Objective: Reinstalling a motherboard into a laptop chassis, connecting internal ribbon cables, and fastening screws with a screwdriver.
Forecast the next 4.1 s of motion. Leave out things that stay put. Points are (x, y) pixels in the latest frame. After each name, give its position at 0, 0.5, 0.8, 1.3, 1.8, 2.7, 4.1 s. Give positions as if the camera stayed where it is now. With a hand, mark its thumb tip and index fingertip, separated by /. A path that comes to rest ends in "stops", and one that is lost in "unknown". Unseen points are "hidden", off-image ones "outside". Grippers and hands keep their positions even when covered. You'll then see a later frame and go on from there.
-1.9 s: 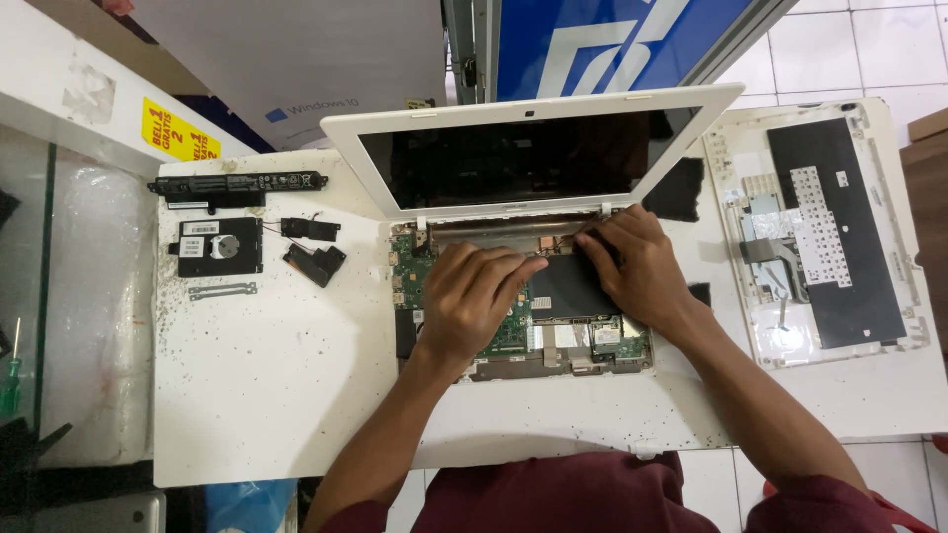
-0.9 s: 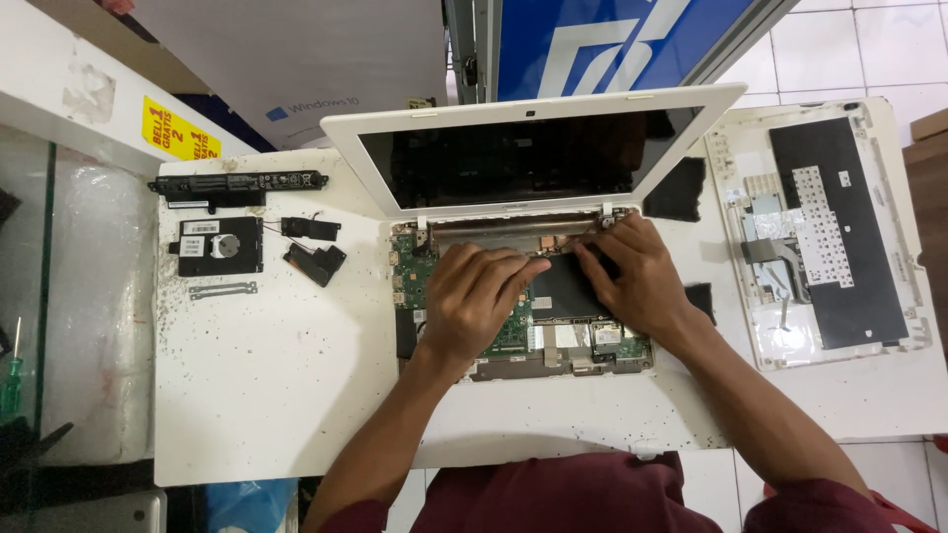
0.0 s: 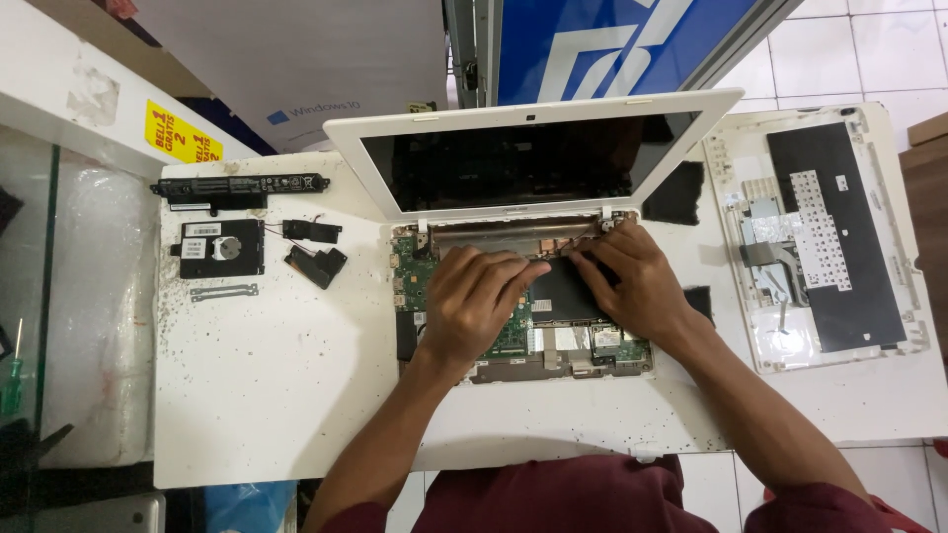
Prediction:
right hand: (568, 258)/(573, 251) (580, 248)/(585, 242) (579, 250)/(583, 243) (576, 254)/(578, 250) (569, 248)/(571, 241) (574, 247)/(584, 249) (588, 246)/(587, 237)

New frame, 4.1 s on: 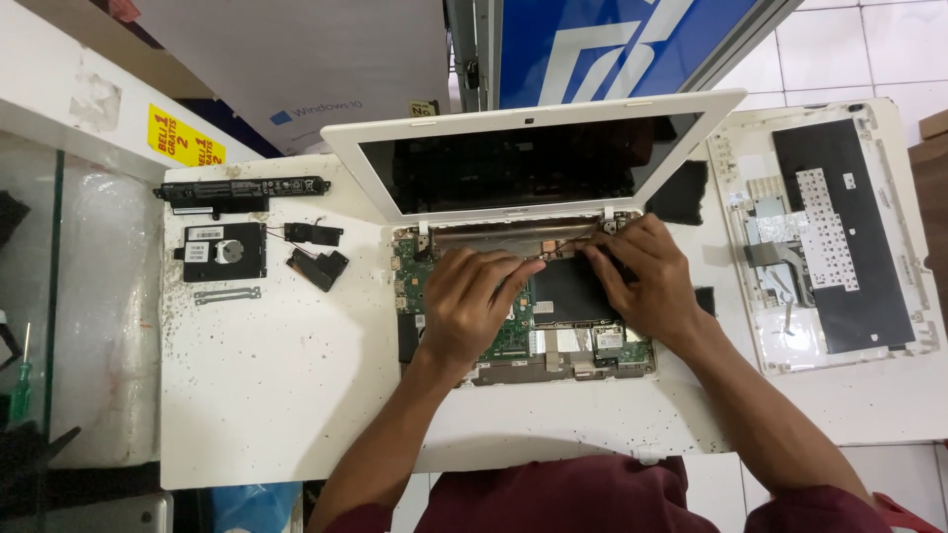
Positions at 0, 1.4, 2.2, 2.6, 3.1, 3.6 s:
right hand: (588, 249)/(587, 239) (572, 257)/(570, 251) (592, 247)/(597, 248) (592, 246)/(593, 245) (592, 245)/(596, 244) (581, 260)/(580, 256)

